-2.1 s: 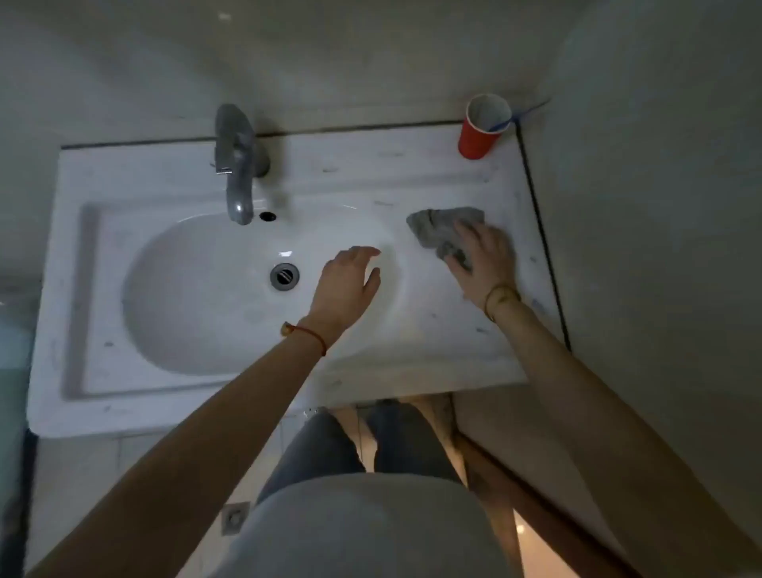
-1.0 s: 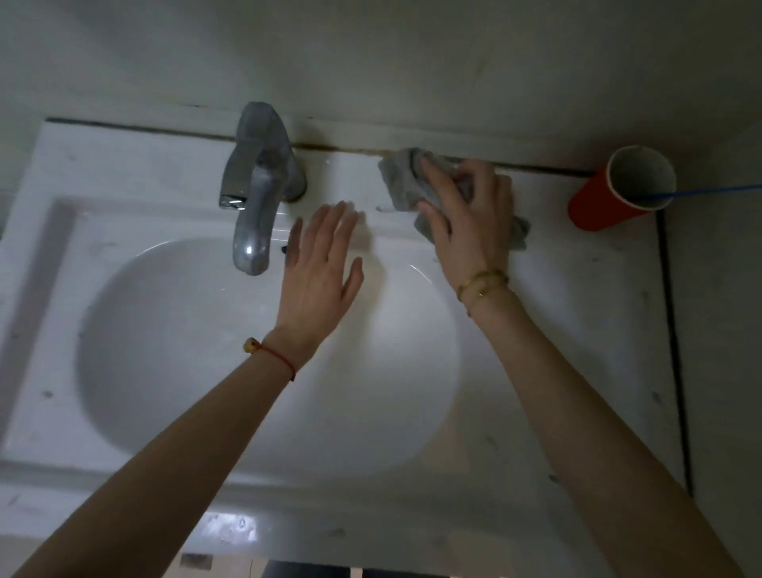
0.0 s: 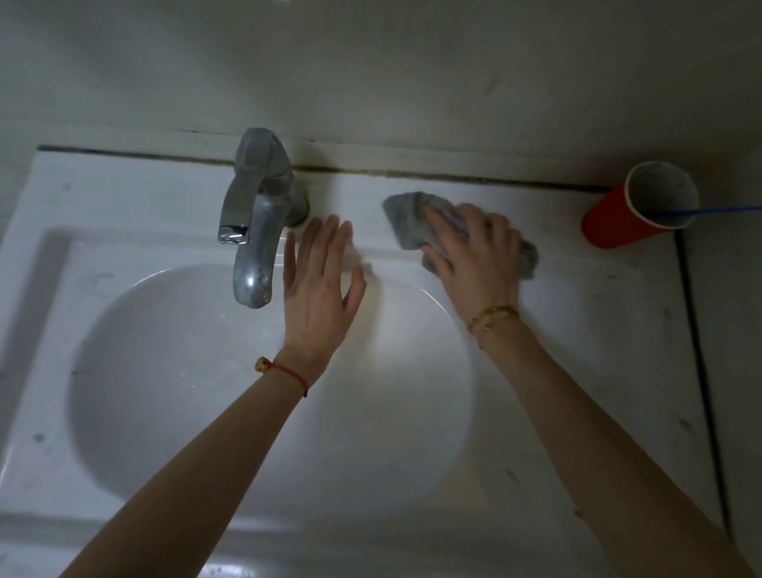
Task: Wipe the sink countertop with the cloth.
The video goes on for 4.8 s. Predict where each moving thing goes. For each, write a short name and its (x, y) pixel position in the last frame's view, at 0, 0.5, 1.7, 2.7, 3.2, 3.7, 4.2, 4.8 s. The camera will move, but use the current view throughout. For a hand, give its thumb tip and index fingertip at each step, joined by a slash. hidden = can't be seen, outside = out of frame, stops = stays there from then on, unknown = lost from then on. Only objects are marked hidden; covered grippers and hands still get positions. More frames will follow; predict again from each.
grey cloth: (446, 230) (524, 230) (469, 309) (522, 247) (515, 231) (483, 330) (527, 351) (640, 310)
left hand: (353, 263)/(340, 222) (383, 260)/(384, 222) (383, 264)/(384, 223) (384, 265)/(385, 224) stops
right hand: (432, 245)/(440, 210) (512, 236)/(533, 215) (451, 315)/(463, 283) (514, 263)/(533, 222) (501, 243)/(520, 215) (471, 339)/(475, 306) (521, 359)/(534, 328) (614, 324)/(658, 295)

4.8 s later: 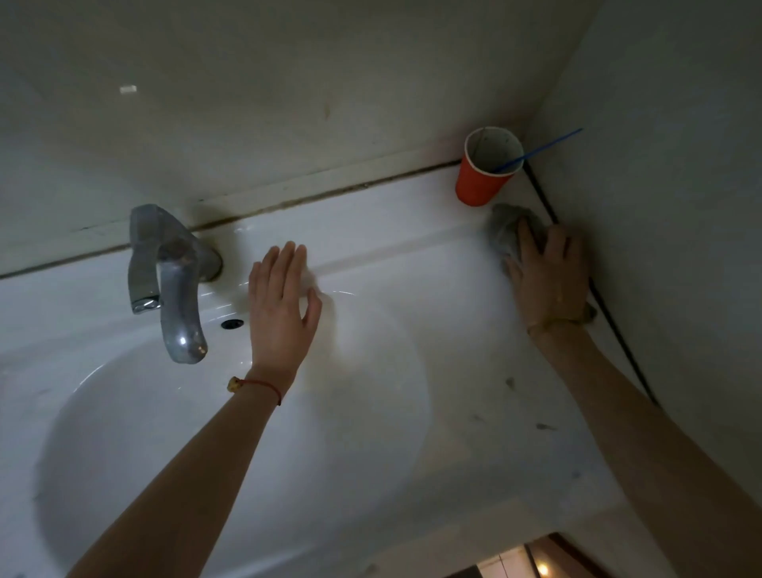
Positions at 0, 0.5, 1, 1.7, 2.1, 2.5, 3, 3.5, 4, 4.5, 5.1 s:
grey cloth: (524, 242) (527, 277) (525, 289) (562, 309) (585, 337) (598, 363) (571, 384) (559, 396) (594, 457) (574, 503) (599, 477)
left hand: (308, 286)/(296, 248) (309, 286)/(297, 248) (309, 287)/(297, 248) (448, 340)/(456, 300) (453, 347)/(458, 310) stops
right hand: (510, 261)/(532, 226) (519, 296)/(534, 261) (515, 295)/(531, 269) (552, 319)/(567, 289) (567, 354)/(600, 319) (577, 383)/(611, 345) (556, 397)/(573, 367) (539, 413)/(558, 387) (600, 470)/(620, 461) (562, 496)/(627, 510) (585, 461)/(668, 493)

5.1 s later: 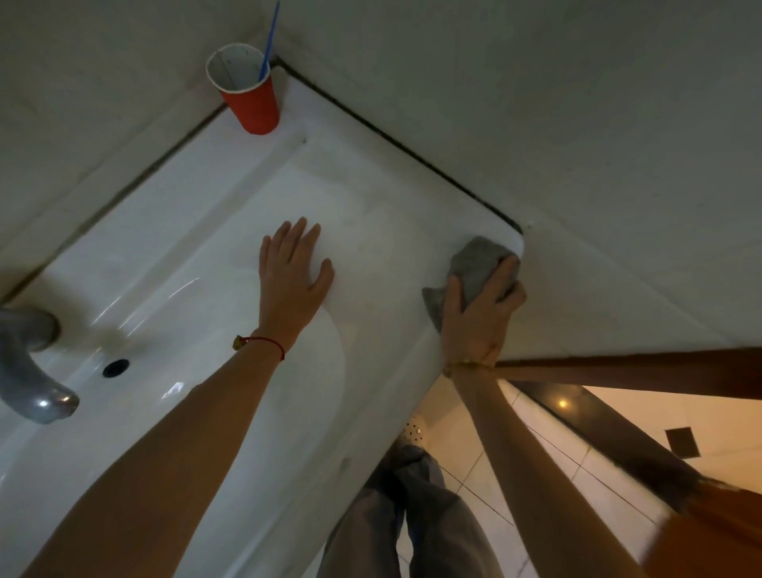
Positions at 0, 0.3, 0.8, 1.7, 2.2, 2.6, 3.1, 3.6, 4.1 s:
grey cloth: (473, 279) (464, 288) (454, 302) (466, 283) (444, 312) (416, 349) (414, 352) (368, 418) (393, 387)
left hand: (322, 260)/(313, 228) (322, 260)/(313, 229) (323, 259)/(314, 227) (325, 258)/(314, 227) (322, 259)/(312, 229) (322, 264)/(311, 229) (326, 286)/(325, 250) (332, 357)/(347, 326) (334, 359)/(348, 326)
right hand: (456, 274)/(519, 257) (441, 290)/(509, 273) (429, 304)/(492, 282) (444, 288)/(496, 258) (418, 315)/(471, 284) (396, 346)/(450, 311) (397, 348)/(450, 310) (346, 418)/(408, 372) (372, 386)/(436, 346)

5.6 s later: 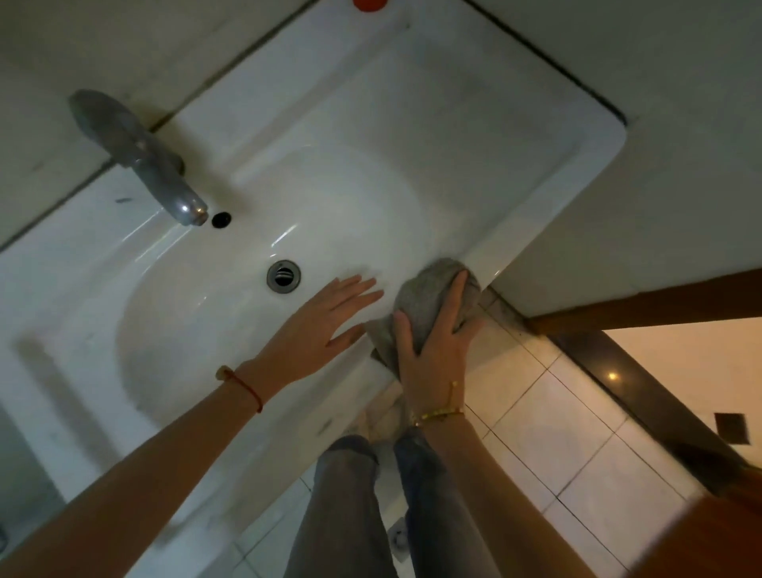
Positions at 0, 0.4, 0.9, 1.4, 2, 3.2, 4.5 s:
grey cloth: (424, 310) (420, 307) (388, 342) (410, 323) (395, 338) (376, 359) (287, 433)
left hand: (367, 325)/(377, 290) (331, 370)/(347, 338) (325, 374)/(341, 343) (323, 373)/(341, 343) (325, 371)/(342, 342) (305, 376)/(321, 345) (230, 443)/(253, 415)
right hand: (400, 310)/(466, 274) (388, 305)/(457, 275) (360, 338)/(426, 310) (390, 316)/(453, 290) (372, 330)/(441, 301) (351, 356)/(422, 319) (267, 425)/(338, 410)

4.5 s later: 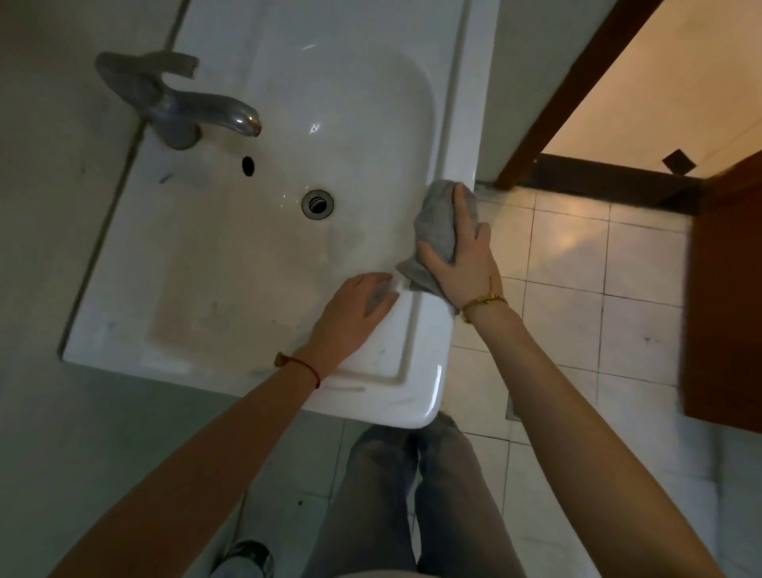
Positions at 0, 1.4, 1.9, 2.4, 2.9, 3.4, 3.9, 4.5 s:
grey cloth: (437, 234) (429, 312) (434, 275) (381, 399) (370, 396) (313, 394) (246, 380) (287, 387)
left hand: (392, 293)/(389, 277) (394, 297)/(388, 280) (345, 321)/(352, 297) (233, 358)/(251, 328) (200, 336)/(215, 308) (171, 330)/(181, 301) (163, 328)/(180, 300) (180, 338)/(190, 309)
right hand: (419, 238)/(463, 184) (405, 320)/(458, 263) (426, 273)/(473, 231) (365, 404)/(406, 377) (339, 380)/(365, 363) (269, 379)/(298, 353) (201, 373)/(230, 345) (241, 375)/(266, 351)

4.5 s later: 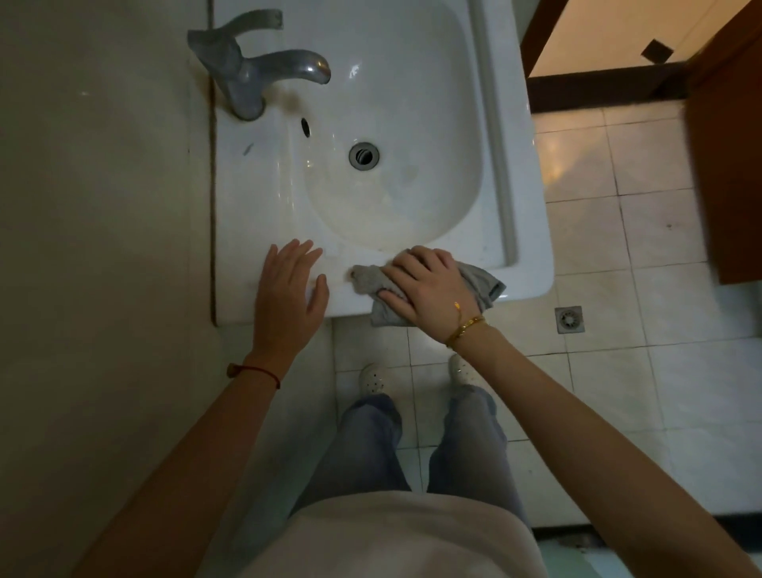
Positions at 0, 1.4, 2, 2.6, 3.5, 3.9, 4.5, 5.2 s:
grey cloth: (421, 290) (524, 228) (523, 173) (508, 133) (253, 183) (258, 205) (252, 180) (266, 253)
left hand: (317, 274)/(315, 250) (431, 261)/(405, 255) (429, 255)/(401, 249) (428, 250)/(397, 249) (368, 272)/(335, 295) stops
right hand: (383, 287)/(390, 269) (516, 247)/(501, 239) (511, 193)/(495, 193) (502, 157)/(483, 158) (240, 184)/(228, 169) (255, 216)/(226, 209) (247, 193)/(224, 177) (278, 271)/(241, 275)

